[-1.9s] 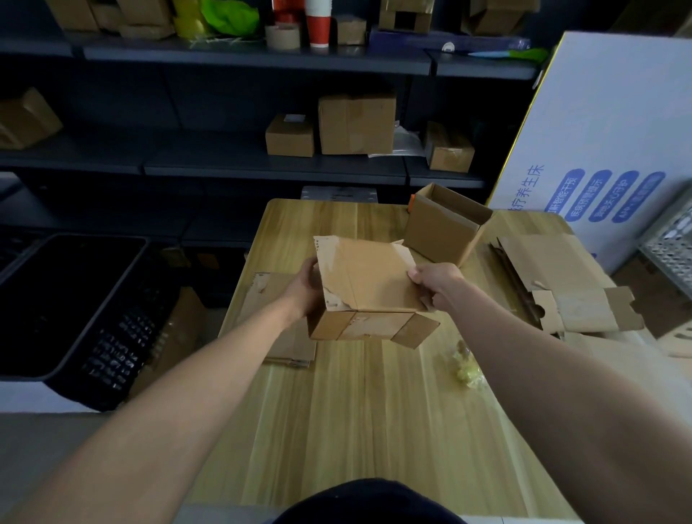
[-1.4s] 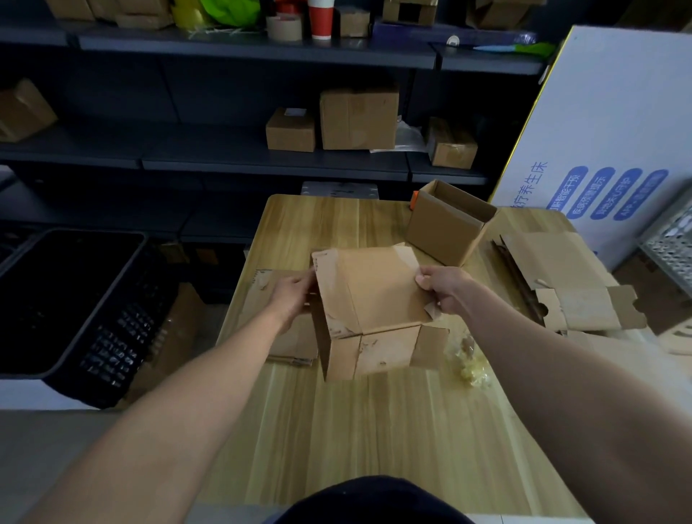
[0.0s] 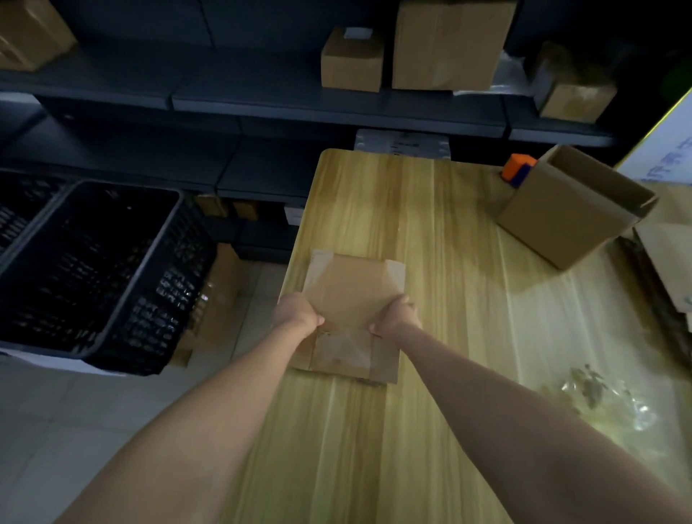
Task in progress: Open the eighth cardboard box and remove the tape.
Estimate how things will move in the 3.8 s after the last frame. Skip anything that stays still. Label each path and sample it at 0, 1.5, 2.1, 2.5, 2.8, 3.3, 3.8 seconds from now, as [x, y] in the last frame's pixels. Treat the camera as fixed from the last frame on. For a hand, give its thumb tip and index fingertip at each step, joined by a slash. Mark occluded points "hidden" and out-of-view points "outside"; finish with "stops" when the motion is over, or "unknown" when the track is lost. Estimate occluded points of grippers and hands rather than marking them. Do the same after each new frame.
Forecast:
cardboard box with torn pale patches: [349, 316] [354, 291] stops
narrow brown cardboard box: [573, 207] [581, 210] [585, 281] [535, 355] [505, 425] [520, 438] [537, 455]
left hand: [325, 316]/[305, 308] [574, 243]/[571, 222] [578, 306]/[575, 233] [514, 340]/[525, 304] [509, 419]/[516, 362] [514, 436]/[518, 378] [542, 471]/[498, 385]
right hand: [373, 325]/[408, 300] [618, 196]/[616, 207] [653, 217]/[678, 216] unknown

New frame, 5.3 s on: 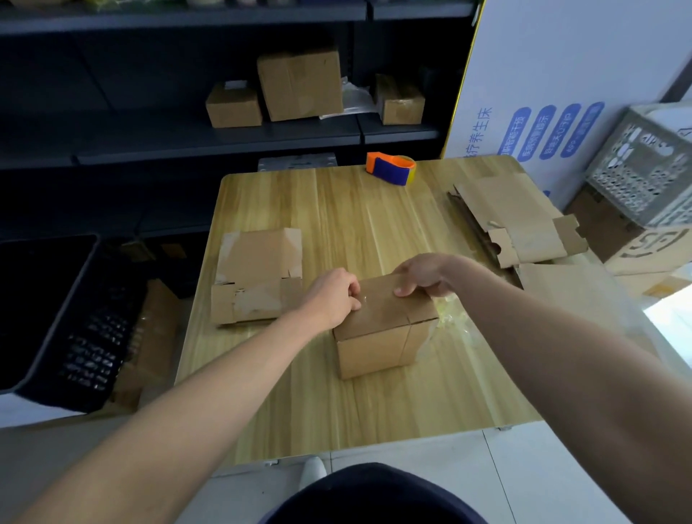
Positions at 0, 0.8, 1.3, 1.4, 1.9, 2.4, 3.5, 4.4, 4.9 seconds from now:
narrow brown cardboard box: [383, 324] [383, 324] [363, 322] [360, 322] [350, 305] [358, 307] [368, 327] [336, 314] [348, 343]
strip of clear packing tape: hidden hidden hidden hidden [325, 278] [349, 278] hidden hidden hidden
left hand: [359, 300]/[358, 290] [338, 285]/[335, 283] [318, 257]/[305, 259] [320, 258]/[308, 261] [287, 278]/[284, 278] [334, 272]/[329, 275] [345, 305]/[321, 304] [351, 268]/[360, 239] [381, 304]/[381, 267]
right hand: [395, 297]/[393, 288] [395, 287]/[399, 270] [330, 338]/[331, 246] [333, 334]/[329, 244] [345, 309]/[350, 244] [359, 316]/[372, 261] [367, 348]/[393, 288] [380, 262]/[382, 282] [372, 281]/[379, 302]

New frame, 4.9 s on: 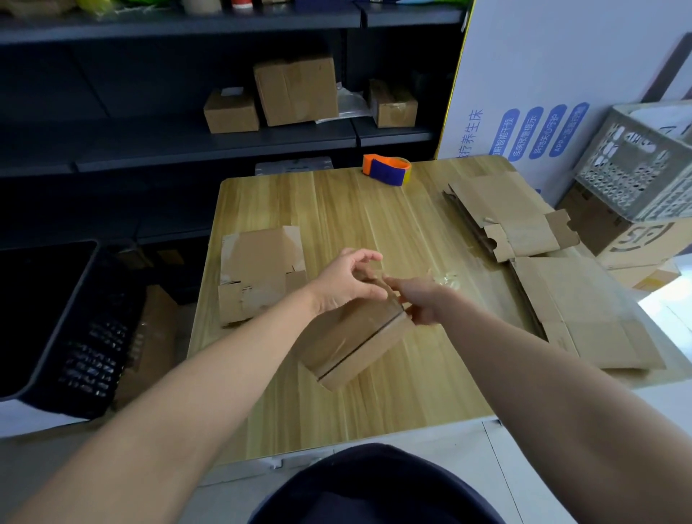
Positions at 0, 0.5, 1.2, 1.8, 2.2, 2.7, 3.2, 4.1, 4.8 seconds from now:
narrow brown cardboard box: [355, 335] [369, 324] [382, 301] stops
strip of clear packing tape: hidden hidden hidden hidden hidden hidden hidden [349, 279] [370, 308]
left hand: [386, 294]/[384, 259] [380, 286]/[399, 248] [370, 291]/[375, 268] [385, 300]/[389, 299] [387, 306]/[390, 303] [381, 296]/[383, 301] [384, 296]/[384, 303] [338, 267]/[337, 255] [365, 302]/[364, 291]
right hand: [376, 274]/[383, 296] [404, 284]/[424, 293] [395, 301]/[410, 286] [400, 307]/[406, 309] [401, 305]/[407, 309] [401, 305]/[406, 310] [399, 304]/[405, 310] [399, 302]/[404, 304] [399, 300]/[405, 300]

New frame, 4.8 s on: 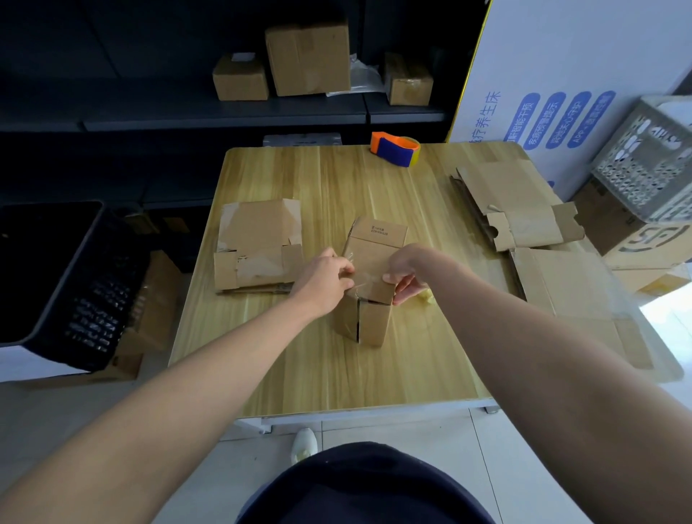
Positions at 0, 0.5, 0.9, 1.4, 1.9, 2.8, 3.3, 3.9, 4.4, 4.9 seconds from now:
strip of clear packing tape: [358, 284] [360, 287] [356, 286] [352, 284] [349, 283] [351, 285] [351, 286] [345, 280] [332, 270] [329, 269]
left hand: [353, 278]/[353, 267] [350, 274]/[355, 268] [349, 267]/[349, 272] [341, 266]/[348, 268] [343, 271]/[346, 267] [349, 269]/[346, 272] [346, 265]/[345, 270] [336, 269]/[340, 275] [324, 266]/[327, 270] [325, 258]/[321, 260]
right hand: [389, 279]/[396, 280] [388, 279]/[394, 284] [385, 279]/[392, 283] [385, 276]/[392, 282] [384, 277]/[392, 279] [385, 278]/[393, 283] [382, 276]/[392, 278] [382, 277]/[390, 275] [379, 277]/[386, 273] [361, 281]/[363, 224]

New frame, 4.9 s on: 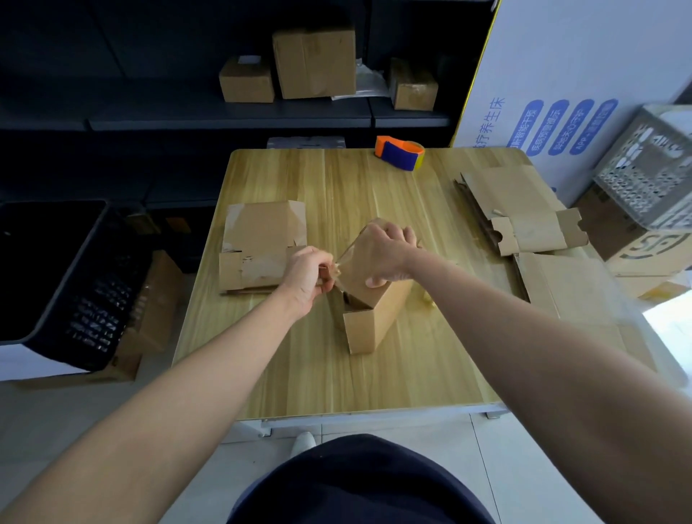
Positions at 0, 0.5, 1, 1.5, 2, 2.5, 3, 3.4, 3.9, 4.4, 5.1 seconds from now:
narrow brown cardboard box: [374, 292] [371, 294] [371, 292] [343, 284] [338, 287] [341, 290] [340, 290] [333, 305] [330, 306] [334, 305] [335, 309]
strip of clear packing tape: [337, 270] [318, 266] [329, 279] [338, 232] [344, 237] [344, 247] [321, 264] [322, 261] [313, 255] [275, 258] [324, 277]
left hand: [333, 259]/[329, 262] [296, 242]/[300, 238] [330, 268]/[318, 272] [331, 225]/[328, 226] [338, 237]/[325, 229] [332, 255]/[331, 248] [292, 268]/[298, 262] [303, 267]/[305, 252] [296, 247]/[299, 232] [269, 249]/[260, 243] [333, 278]/[335, 244]
right hand: [368, 283]/[370, 227] [363, 282]/[377, 232] [359, 282]/[365, 230] [349, 297]/[341, 203] [346, 300]/[346, 222] [350, 304]/[354, 234] [360, 312]/[366, 244] [360, 320]/[377, 270] [331, 323]/[347, 259] stops

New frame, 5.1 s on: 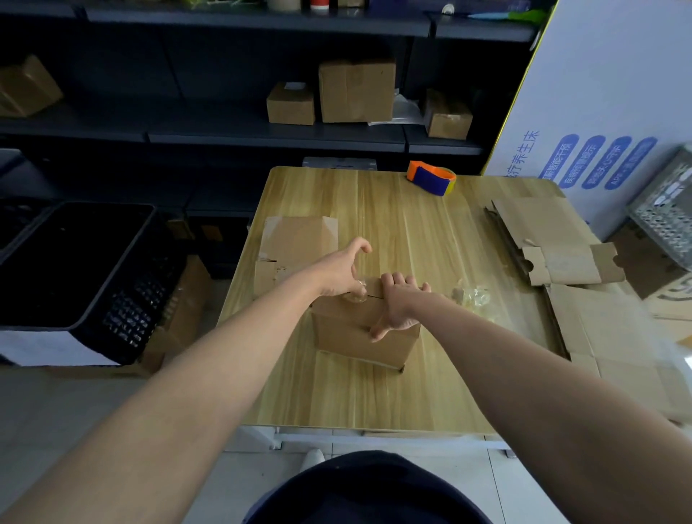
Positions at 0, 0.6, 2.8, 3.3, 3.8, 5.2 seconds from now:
narrow brown cardboard box: [363, 324] [366, 320] [341, 309] [341, 309] [341, 309] [374, 318]
strip of clear packing tape: [358, 291] [293, 255] [473, 287] [483, 298] [468, 309] hidden
left hand: [367, 293]/[371, 261] [279, 240]/[279, 233] unknown
right hand: [366, 339]/[382, 276] [369, 338]/[381, 278] [480, 299]/[479, 293] [519, 281]/[505, 273] [490, 325]/[477, 318] [373, 265]/[384, 268]

